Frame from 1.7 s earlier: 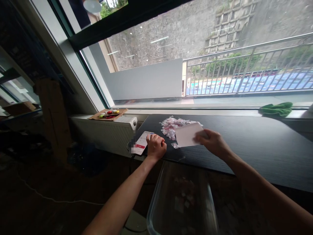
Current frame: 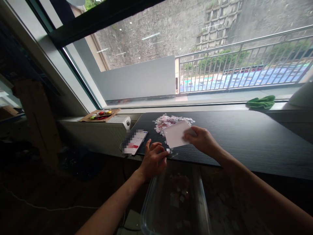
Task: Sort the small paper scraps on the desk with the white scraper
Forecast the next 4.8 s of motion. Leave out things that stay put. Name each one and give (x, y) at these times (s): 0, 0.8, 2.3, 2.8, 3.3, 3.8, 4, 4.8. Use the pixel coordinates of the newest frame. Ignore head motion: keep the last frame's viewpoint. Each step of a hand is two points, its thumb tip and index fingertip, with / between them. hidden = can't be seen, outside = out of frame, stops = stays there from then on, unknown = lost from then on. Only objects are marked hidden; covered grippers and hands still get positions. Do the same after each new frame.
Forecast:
white plastic scraper: (177, 134) (220, 138) (182, 140) (183, 145) (186, 144) (182, 130) (184, 134) (189, 130)
left hand: (165, 158)/(170, 155) (165, 146)/(168, 143) (163, 148)/(165, 148) (162, 147)/(165, 148) (163, 148)/(165, 148) (163, 147)/(166, 143) (163, 147)/(166, 144) (164, 149)/(168, 144)
right hand: (186, 135)/(186, 137) (230, 139)/(232, 140) (190, 140)/(189, 138) (189, 144)/(189, 142) (191, 145)/(191, 143) (189, 134)/(189, 133) (189, 136)/(189, 135) (195, 133)/(195, 133)

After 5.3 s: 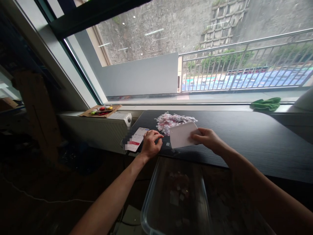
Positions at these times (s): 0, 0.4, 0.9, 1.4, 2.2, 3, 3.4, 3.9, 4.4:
white plastic scraper: (183, 135) (183, 137) (187, 139) (182, 142) (188, 130) (217, 139) (233, 145) (237, 149) (234, 148)
right hand: (189, 136)/(188, 134) (188, 138)/(188, 135) (193, 142)/(192, 139) (189, 143)/(189, 140) (197, 133)/(197, 133) (224, 142)/(226, 139) (241, 148)/(242, 145) (247, 153)/(245, 148) (245, 153)/(244, 148)

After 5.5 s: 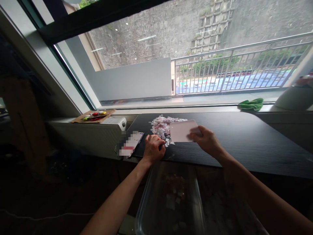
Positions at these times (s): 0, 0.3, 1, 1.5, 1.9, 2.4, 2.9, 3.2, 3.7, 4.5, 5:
white plastic scraper: (183, 131) (187, 131) (186, 134) (194, 134) (193, 138) (201, 143) (214, 142) (218, 144) (221, 147) (188, 135) (186, 133)
right hand: (189, 135)/(189, 134) (192, 135)/(192, 134) (194, 137)/(194, 135) (200, 138)/(201, 137) (201, 141)/(201, 140) (209, 143)/(207, 142) (223, 144)/(222, 142) (226, 146)/(226, 144) (229, 150)/(229, 146) (196, 138)/(195, 135) (194, 136)/(193, 135)

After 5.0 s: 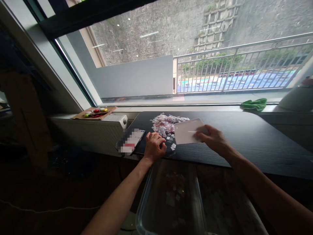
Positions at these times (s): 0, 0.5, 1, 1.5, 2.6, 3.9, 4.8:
white plastic scraper: (188, 132) (190, 135) (213, 138) (211, 134) (233, 149) (194, 132) (191, 138)
right hand: (196, 135)/(195, 133) (201, 137)/(200, 136) (222, 139)/(222, 138) (220, 137)/(219, 134) (243, 154)/(243, 150) (201, 137)/(202, 137) (199, 141)/(199, 141)

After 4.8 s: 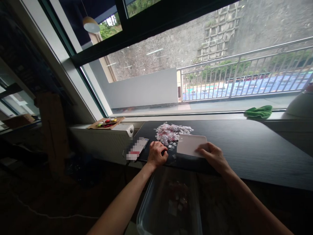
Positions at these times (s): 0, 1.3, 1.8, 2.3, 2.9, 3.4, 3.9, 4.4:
white plastic scraper: (191, 146) (190, 151) (189, 152) (187, 151) (187, 144) (186, 142) (183, 146) (180, 148)
right hand: (198, 149)/(199, 149) (198, 152)/(197, 151) (196, 153)/(196, 151) (194, 154)/(194, 152) (192, 146)/(193, 146) (191, 145)/(193, 146) (189, 148)/(190, 148) (186, 150)/(188, 150)

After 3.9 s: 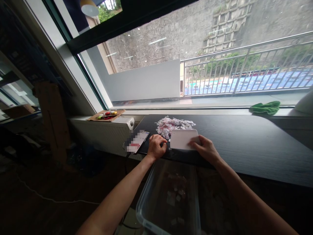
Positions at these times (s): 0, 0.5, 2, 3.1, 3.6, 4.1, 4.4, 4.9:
white plastic scraper: (184, 140) (182, 142) (188, 144) (191, 142) (190, 142) (190, 142) (186, 142) (178, 144)
left hand: (164, 144)/(167, 144) (161, 145)/(165, 145) (163, 145)/(165, 145) (174, 161)/(174, 160) (170, 161)/(171, 163) (168, 156)/(170, 159) (167, 168)/(168, 171) (160, 157)/(162, 157)
right hand: (190, 142)/(191, 142) (188, 144)/(189, 144) (194, 148)/(196, 147) (197, 145)/(198, 143) (197, 146)/(197, 144) (198, 146)/(197, 145) (192, 144)/(193, 143) (184, 145)/(185, 143)

